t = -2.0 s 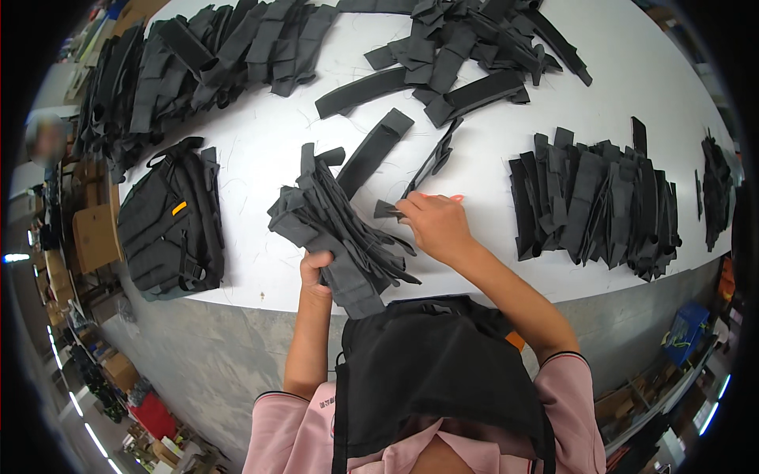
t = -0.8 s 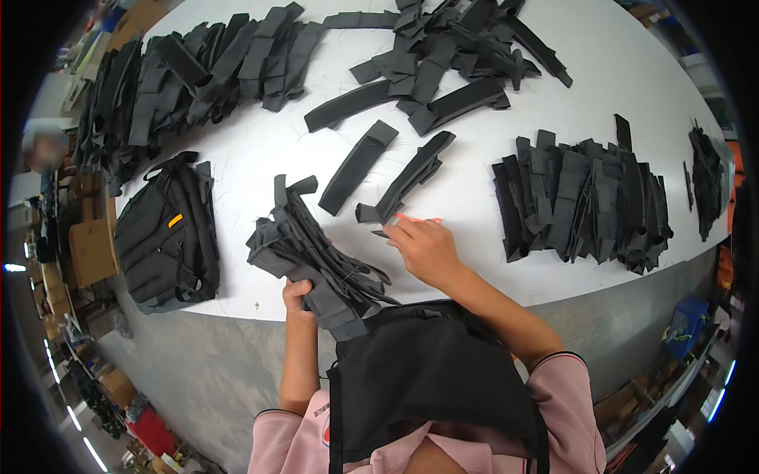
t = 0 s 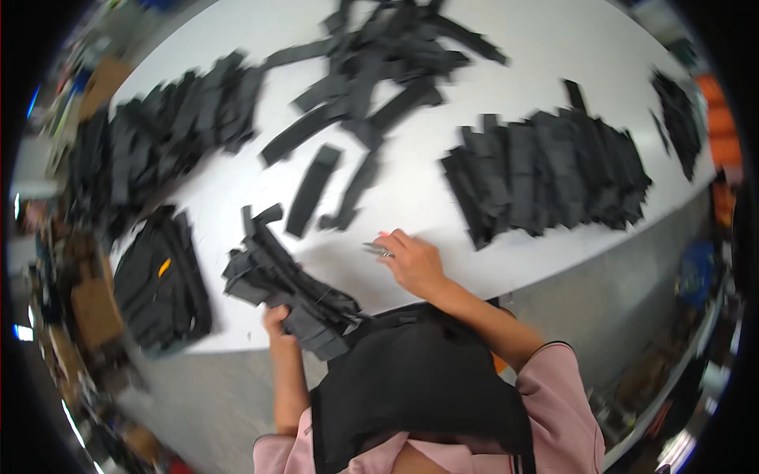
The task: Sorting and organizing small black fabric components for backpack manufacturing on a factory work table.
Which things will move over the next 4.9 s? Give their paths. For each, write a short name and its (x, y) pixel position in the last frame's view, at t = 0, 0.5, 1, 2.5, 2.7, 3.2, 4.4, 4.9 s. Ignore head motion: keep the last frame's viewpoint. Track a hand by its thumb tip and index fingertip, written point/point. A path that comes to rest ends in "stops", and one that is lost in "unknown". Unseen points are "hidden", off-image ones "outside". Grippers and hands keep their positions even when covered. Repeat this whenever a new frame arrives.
thread snips with orange cord: (378, 249) (512, 271) (502, 288) (385, 198) (348, 210) (312, 231) (392, 253) (318, 266)
thick bundle of black fabric strips: (288, 288) (465, 189) (502, 181) (491, 181) stops
small stack of black fabric strips: (313, 190) (313, 190) (313, 190) (315, 250) (309, 276) (299, 277) (310, 241) (283, 299)
black fabric strip with looped end: (358, 187) (358, 187) (358, 187) (358, 187) (360, 179) (359, 180) (389, 192) (389, 192)
black fabric strip: (299, 133) (299, 133) (299, 133) (299, 133) (299, 133) (299, 133) (312, 223) (283, 296)
black fabric strip: hidden hidden hidden (334, 126) (334, 126) (334, 126) (334, 158) (316, 241)
black fabric strip: (300, 53) (300, 53) (300, 53) (300, 53) (300, 53) (300, 53) (290, 96) (288, 177)
left hand: (284, 311)/(281, 263) (483, 202)/(476, 171) (516, 183)/(567, 186) (314, 254)/(311, 223) (300, 263)/(306, 252) (293, 261)/(299, 255) (319, 242)/(322, 218) (274, 291)/(291, 281)
right hand: (383, 259)/(381, 246) (504, 275)/(511, 267) (496, 293)/(500, 287) (362, 197)/(362, 202) (347, 221)/(350, 204) (325, 238)/(312, 234) (376, 260)/(380, 250) (327, 271)/(320, 257)

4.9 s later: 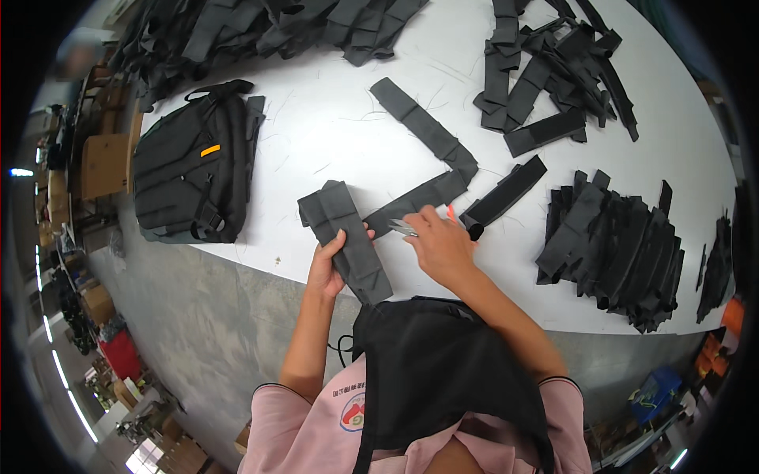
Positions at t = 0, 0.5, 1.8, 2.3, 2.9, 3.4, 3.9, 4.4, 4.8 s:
thread snips with orange cord: (406, 228) (386, 223) (477, 227) (388, 239) (407, 219) (421, 205) (485, 222) (505, 184) (485, 200)
small stack of black fabric strips: (346, 241) (338, 247) (382, 229) (334, 261) (324, 262) (389, 207) (390, 209) (407, 202) (402, 197)
black fabric strip with looped end: (505, 196) (505, 196) (505, 196) (505, 196) (505, 196) (505, 196) (505, 196) (503, 195) (438, 181)
black fabric strip with looped end: (546, 132) (546, 132) (546, 132) (546, 132) (546, 132) (546, 132) (546, 132) (546, 132) (529, 156)
black fabric strip: (416, 201) (412, 203) (390, 240) (351, 266) (342, 269) hidden hidden hidden hidden
black fabric strip: (419, 121) (419, 121) (413, 188) (397, 203) (395, 202) hidden hidden hidden hidden
tangled chain of black fabric strips: (560, 62) (560, 62) (560, 62) (560, 62) (560, 62) (560, 62) (560, 62) (560, 62) (561, 88)
left hand: (342, 229)/(360, 224) (336, 239)/(349, 228) (389, 234)/(400, 225) (330, 252)/(346, 240) (324, 261)/(336, 249) (397, 196)/(383, 187) (412, 226)/(408, 196) (416, 216)/(416, 192) (414, 206)/(407, 184)
right hand: (412, 236)/(413, 219) (391, 233)/(392, 222) (461, 221)/(456, 212) (393, 248)/(393, 233) (380, 251)/(378, 242) (414, 213)/(409, 211) (473, 229)/(469, 224) (520, 191)/(516, 176) (464, 207)/(484, 198)

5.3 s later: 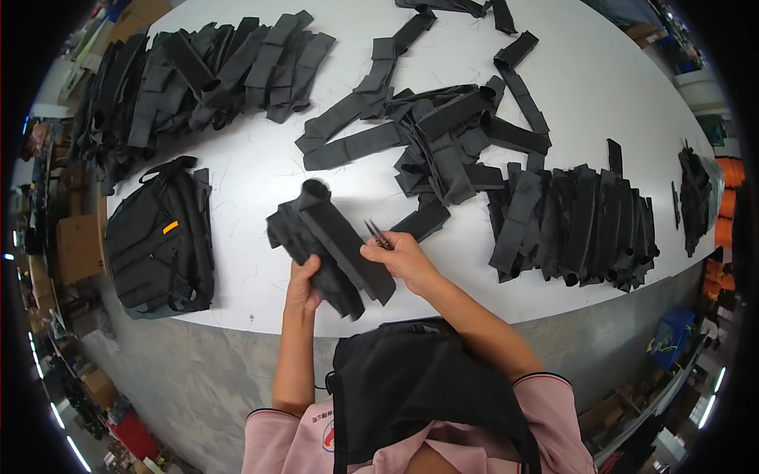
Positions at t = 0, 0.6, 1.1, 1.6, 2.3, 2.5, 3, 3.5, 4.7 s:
thread snips with orange cord: (378, 236) (398, 249) (391, 271) (394, 267) (395, 271) (387, 270) (391, 273) (382, 271) (388, 278)
small stack of black fabric strips: (315, 255) (316, 245) (310, 253) (309, 256) (306, 263) (305, 263) (302, 267) (295, 271) (290, 281)
black fabric strip with looped end: (345, 241) (326, 243) (318, 252) (315, 255) (313, 260) (310, 260) (307, 264) (297, 275) (306, 302)
left hand: (308, 256)/(318, 237) (324, 235)/(323, 221) (313, 243)/(311, 229) (309, 247)/(310, 233) (306, 255)/(307, 238) (306, 256)/(305, 239) (302, 264)/(300, 232) (298, 283)/(292, 226) (299, 308)/(295, 236)
right hand: (360, 249)/(369, 253) (401, 260)/(402, 240) (400, 278)/(401, 267) (406, 277)/(405, 270) (408, 281)/(404, 272) (405, 278)/(398, 269) (407, 281)/(400, 268) (399, 280)/(390, 269) (398, 287)/(394, 276)

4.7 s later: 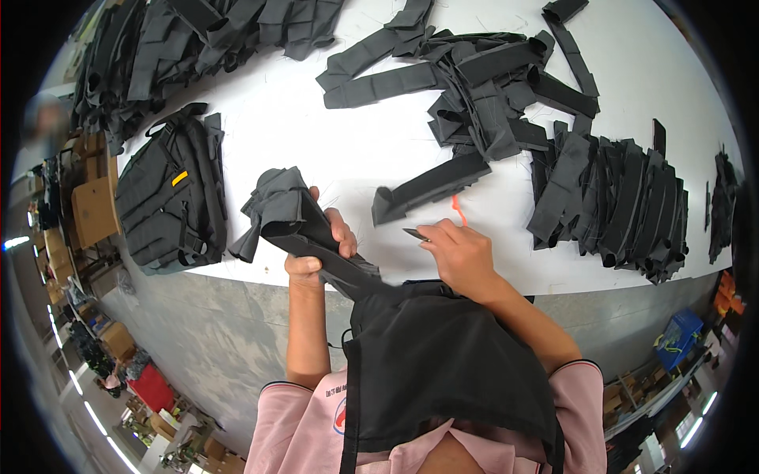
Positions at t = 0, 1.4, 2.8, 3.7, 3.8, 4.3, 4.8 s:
thread snips with orange cord: (416, 235) (576, 295) (502, 126) (573, 4) outside hidden hidden
small stack of black fabric strips: (306, 235) (599, 226) (554, 187) stops
tangled chain of black fabric strips: (482, 89) (482, 89) (465, 68) (460, 95) (453, 98) (474, 74) (554, 21)
left hand: (314, 267)/(312, 185) (576, 241)/(614, 185) (420, 63)/(416, 43) (352, 122)/(330, 99) (354, 129)/(320, 103) (373, 120)/(352, 81) outside
right hand: (426, 246)/(424, 233) (571, 282)/(564, 275) (491, 125)/(504, 108) (572, 12)/(569, 10) outside unknown

